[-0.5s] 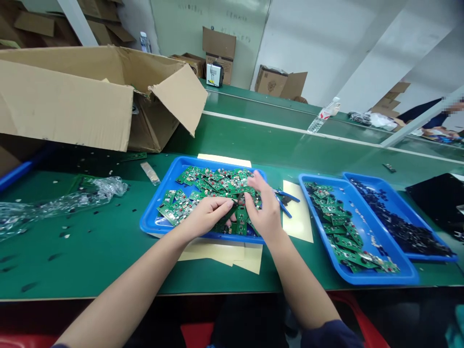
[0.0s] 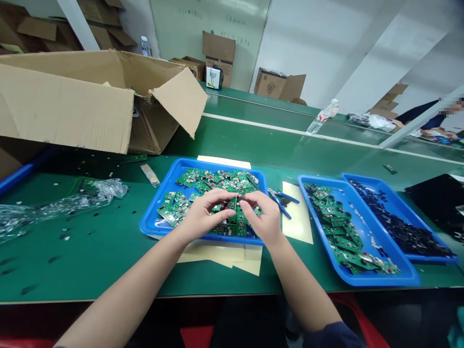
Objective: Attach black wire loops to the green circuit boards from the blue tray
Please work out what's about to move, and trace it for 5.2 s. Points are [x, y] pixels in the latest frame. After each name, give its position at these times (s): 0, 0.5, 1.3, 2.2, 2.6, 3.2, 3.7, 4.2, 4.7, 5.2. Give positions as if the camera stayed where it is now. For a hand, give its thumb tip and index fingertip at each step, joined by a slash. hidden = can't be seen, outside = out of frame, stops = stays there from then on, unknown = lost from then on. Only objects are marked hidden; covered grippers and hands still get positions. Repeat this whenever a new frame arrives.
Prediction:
curved black wire strip: [242, 197] [241, 203] [243, 175] [238, 206] [232, 211] [238, 210] [248, 224] [244, 219] [245, 208] [253, 205]
green circuit board: [235, 204] [231, 198] [212, 187] [230, 201] [228, 201] [233, 207] [232, 205] [233, 207] [232, 205] [232, 211]
left hand: [235, 213]/[239, 198] [231, 205]/[233, 192] [216, 199]/[217, 181] [226, 207]/[233, 194] [224, 202]/[230, 190] [228, 208]/[235, 197] [227, 207]/[232, 196] [233, 216]/[236, 202] [232, 210]/[239, 198] [231, 210]/[239, 204]
right hand: [244, 204]/[240, 205] [240, 209]/[232, 203] [238, 198]/[245, 179] [242, 210]/[237, 209] [235, 215]/[229, 214] [235, 212]/[234, 214] [235, 209]/[239, 216] [233, 212]/[237, 213] [236, 207]/[235, 209] [246, 202]/[240, 204]

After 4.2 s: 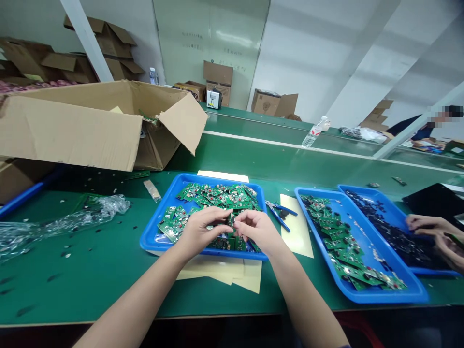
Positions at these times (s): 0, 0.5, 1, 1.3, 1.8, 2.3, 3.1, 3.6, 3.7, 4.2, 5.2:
curved black wire strip: [242, 232] [243, 221] [251, 218] [251, 217] [244, 215] [237, 209] [260, 238] [261, 237] [260, 238] [260, 242] [244, 196]
green circuit board: [231, 220] [230, 219] [231, 224] [230, 228] [232, 219] [227, 217] [228, 220] [229, 219] [228, 218] [229, 221] [229, 232]
left hand: [231, 230]/[235, 215] [230, 224]/[237, 212] [230, 224]/[237, 217] [232, 226]/[234, 224] [230, 228]/[233, 217] [225, 219]/[228, 209] [223, 220]/[232, 214] [224, 221]/[232, 213] [224, 221]/[232, 214] [229, 225]/[237, 222] [234, 220]/[235, 224]
right hand: [231, 225]/[235, 226] [234, 220]/[233, 222] [243, 215]/[238, 217] [251, 213]/[245, 209] [237, 217]/[236, 219] [237, 221]/[233, 222] [232, 220]/[232, 230] [231, 221]/[233, 231] [229, 221]/[232, 230] [230, 225]/[234, 234] [237, 216]/[247, 188]

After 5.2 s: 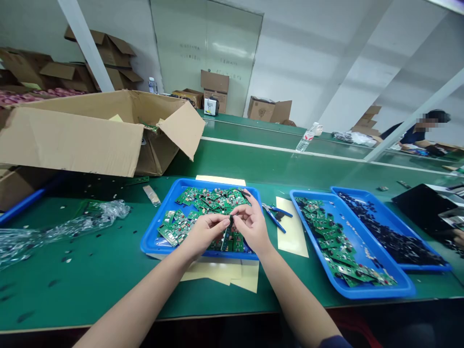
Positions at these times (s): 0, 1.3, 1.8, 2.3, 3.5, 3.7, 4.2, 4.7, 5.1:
curved black wire strip: [241, 198] [258, 186] [241, 196] [237, 203] [235, 214] [236, 214] [234, 223] [234, 224] [235, 220]
green circuit board: hidden [218, 220] [224, 210] [201, 202] [218, 219] [221, 219] [222, 230] stops
left hand: [231, 221]/[233, 226] [221, 220]/[226, 222] [220, 216]/[216, 190] [203, 201]/[210, 202] [230, 224]/[227, 223] [232, 225]/[231, 224] [229, 222]/[231, 232] [228, 225]/[228, 238] [229, 220]/[226, 235]
right hand: [234, 218]/[243, 191] [252, 210]/[264, 186] [228, 219]/[240, 198] [236, 216]/[238, 202] [232, 222]/[231, 222] [237, 217]/[236, 219] [231, 226]/[229, 234] [231, 227]/[232, 236] [231, 224]/[234, 228]

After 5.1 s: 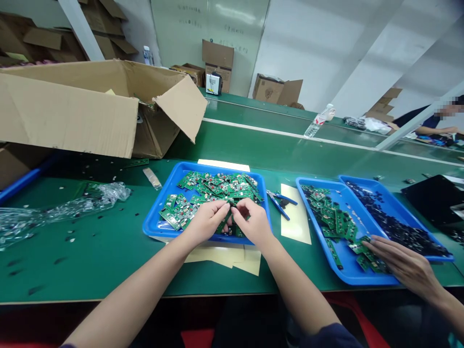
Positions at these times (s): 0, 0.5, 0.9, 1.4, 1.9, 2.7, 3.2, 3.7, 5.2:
curved black wire strip: [238, 206] [238, 202] [243, 198] [244, 205] [245, 203] [241, 202] [253, 229] [265, 232] [243, 206]
green circuit board: [225, 217] [221, 214] [228, 213] [235, 206] [236, 205] [226, 197] [233, 207] [234, 207] [229, 216]
left hand: [232, 206]/[229, 221] [227, 197]/[225, 214] [234, 205]/[232, 223] [236, 213]/[238, 200] [236, 213]/[238, 202] [226, 202]/[227, 190] [230, 209]/[236, 199] [233, 215]/[237, 200] [235, 209]/[240, 213]
right hand: [234, 210]/[237, 214] [239, 206]/[235, 209] [247, 202]/[243, 190] [243, 208]/[240, 211] [245, 208]/[239, 209] [238, 213]/[233, 192] [234, 214]/[234, 223] [240, 216]/[243, 224] [238, 209]/[240, 215]

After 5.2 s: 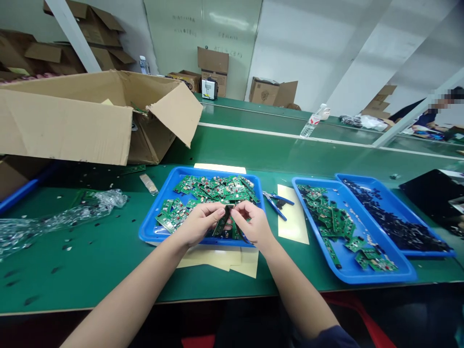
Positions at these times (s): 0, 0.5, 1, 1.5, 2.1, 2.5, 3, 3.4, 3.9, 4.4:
curved black wire strip: [236, 209] [239, 207] [248, 240] [235, 214] [235, 204] [236, 204] [234, 198] [248, 224] [249, 221] [248, 232]
green circuit board: [223, 219] [221, 220] [227, 207] [225, 214] [222, 216] [229, 210] [224, 203] [228, 209] [230, 213] [229, 215]
left hand: [228, 212]/[234, 216] [228, 212]/[231, 217] [229, 211]/[230, 200] [229, 213]/[231, 204] [230, 214]/[233, 208] [228, 217]/[231, 207] [222, 210]/[226, 199] [222, 212]/[231, 205] [227, 217]/[234, 209] [232, 218]/[235, 224]
right hand: [231, 212]/[234, 217] [238, 209]/[237, 211] [231, 220]/[233, 222] [227, 217]/[232, 221] [246, 204]/[240, 196] [234, 209]/[233, 211] [234, 212]/[230, 199] [229, 214]/[230, 223] [231, 215]/[234, 225] [231, 223]/[238, 228]

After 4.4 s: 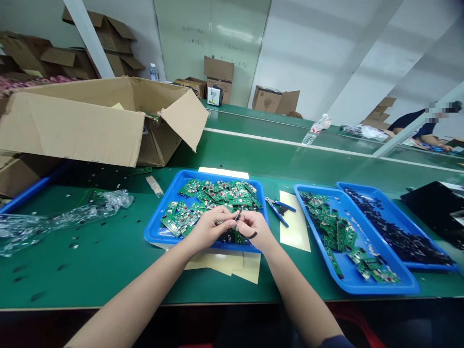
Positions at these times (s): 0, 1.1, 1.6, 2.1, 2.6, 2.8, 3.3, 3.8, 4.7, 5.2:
curved black wire strip: [252, 236] [324, 186] [331, 190] [283, 172] [233, 179] [241, 183] [233, 197] [229, 206] [241, 204] [233, 211]
green circuit board: hidden [178, 205] [180, 205] [204, 198] [216, 202] [228, 202] [214, 209] [212, 210] [216, 219] [224, 222]
left hand: [238, 221]/[239, 228] [185, 201]/[171, 204] [186, 203]/[168, 201] [203, 187]/[190, 189] [221, 203]/[215, 191] [225, 209]/[224, 201] [227, 214]/[220, 220] [228, 212]/[218, 219] [224, 205]/[234, 208] [230, 213]/[233, 223]
right hand: [235, 227]/[242, 232] [317, 188]/[323, 188] [326, 201]/[334, 195] [274, 191]/[288, 175] [228, 205]/[235, 184] [236, 202]/[243, 186] [239, 212]/[238, 197] [234, 217]/[224, 202] [246, 206]/[242, 207] [233, 217]/[231, 224]

